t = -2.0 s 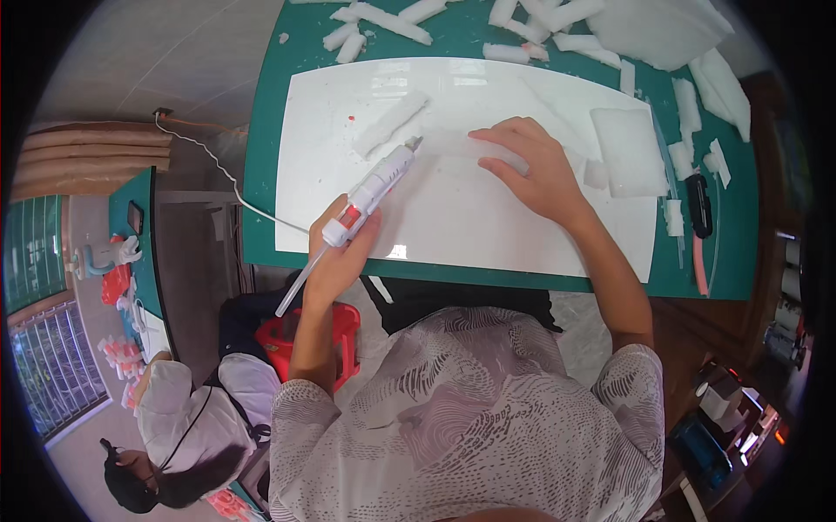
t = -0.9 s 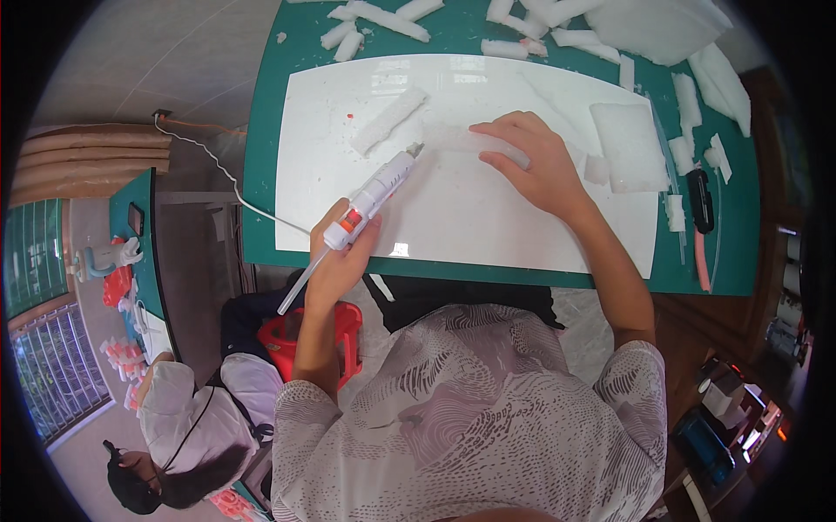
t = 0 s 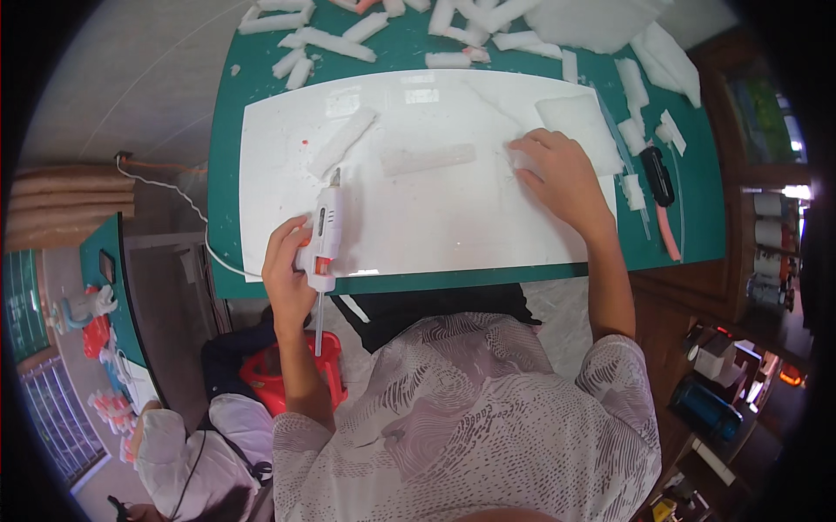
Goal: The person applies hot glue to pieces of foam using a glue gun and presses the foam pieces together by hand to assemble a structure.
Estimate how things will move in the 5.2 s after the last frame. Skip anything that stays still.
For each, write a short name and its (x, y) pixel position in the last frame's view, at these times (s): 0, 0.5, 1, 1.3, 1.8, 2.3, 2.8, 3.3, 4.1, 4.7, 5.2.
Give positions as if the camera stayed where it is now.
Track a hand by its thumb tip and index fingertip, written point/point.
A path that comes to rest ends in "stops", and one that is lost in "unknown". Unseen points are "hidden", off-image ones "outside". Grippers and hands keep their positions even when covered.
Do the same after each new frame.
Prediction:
white hot glue gun: (325, 235) (343, 234) (354, 234) (354, 233) (357, 234) (361, 231) (356, 232) (353, 233) (354, 233) (352, 232) (343, 229)
long white foam strip: (430, 159) (430, 159) (430, 159) (430, 159) (419, 151) (410, 153) (406, 153) (404, 156) (403, 157) (408, 159) (427, 157)
small white foam block: (519, 157) (428, 146) (393, 153) (399, 150) (393, 150) (390, 148) (387, 151) (387, 152) (386, 154) (386, 154) (394, 151)
right hand: (524, 171)/(517, 148) (439, 164)/(423, 134) (417, 161)/(397, 135) (417, 158)/(403, 131) (415, 159)/(399, 130) (418, 157)/(397, 128) (414, 161)/(393, 131) (413, 162)/(392, 132) (414, 164)/(391, 133) (413, 169)/(392, 118) (436, 164)/(440, 143)

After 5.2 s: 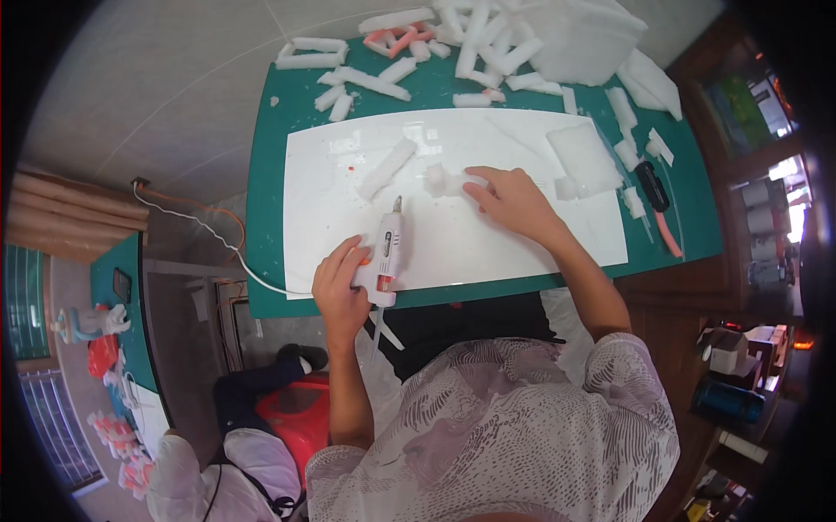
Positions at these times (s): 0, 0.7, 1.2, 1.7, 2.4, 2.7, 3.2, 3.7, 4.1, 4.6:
white hot glue gun: (387, 251) (391, 250) (382, 252) (376, 256) (379, 252) (378, 252) (381, 259) (374, 259) (347, 256) (372, 252)
long white foam strip: (461, 185) (485, 186) (478, 188) (469, 190) (465, 194) (465, 195) (465, 195) (467, 192) (474, 189) (474, 189)
small white foam block: (436, 177) (504, 162) (504, 165) (494, 172) (495, 177) (494, 178) (494, 179) (496, 177) (504, 175) (504, 175)
left hand: (355, 284)/(365, 253) (356, 281)/(366, 251) (369, 273)/(361, 251) (374, 269)/(361, 251) (374, 268)/(367, 260) (373, 267)/(366, 263) (374, 277)/(366, 270) (375, 273)/(364, 257) (350, 277)/(333, 256) (362, 270)/(345, 251)
right hand: (472, 189)/(471, 173) (474, 233)/(469, 219) (518, 181)/(501, 141) (497, 195)/(478, 165) (494, 196)/(469, 158) (494, 197)/(468, 158) (494, 195)/(468, 158) (496, 194)/(470, 155) (569, 189)/(558, 139) (563, 191)/(562, 160)

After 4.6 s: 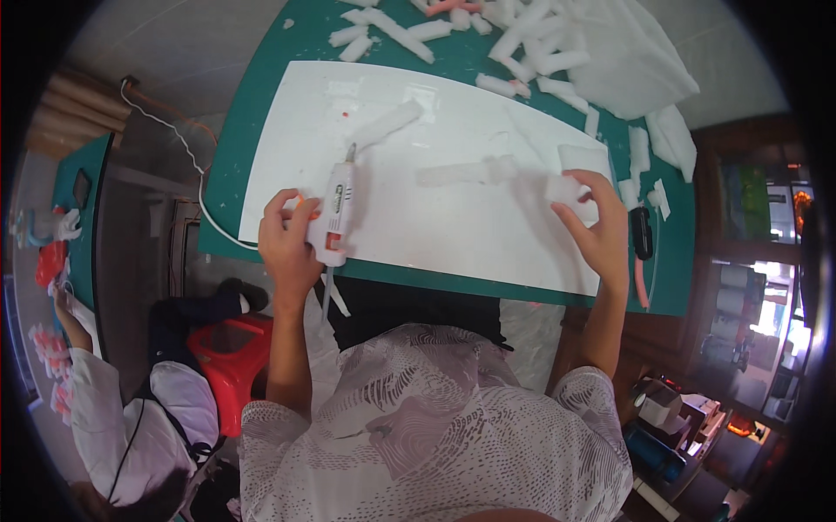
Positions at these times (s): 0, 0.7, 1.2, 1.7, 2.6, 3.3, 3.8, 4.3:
white hot glue gun: (337, 209) (351, 214) (353, 217) (354, 214) (345, 211) stops
small white foam block: (563, 191) (432, 170) stops
right hand: (556, 203)/(565, 173) (444, 185)/(435, 155) (447, 187)/(436, 157) (444, 184)/(438, 157) (450, 189)/(442, 156) (444, 189)/(442, 156) (444, 192)/(441, 161) (443, 196)/(438, 163)

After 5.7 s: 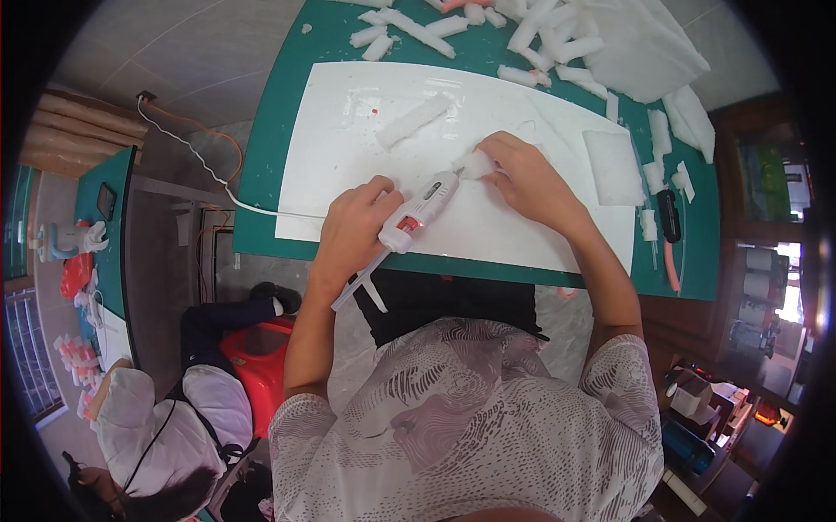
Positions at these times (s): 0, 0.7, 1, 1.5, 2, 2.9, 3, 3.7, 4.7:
white hot glue gun: (421, 209) (419, 208) (418, 206) (409, 202) (404, 202) (406, 209) stops

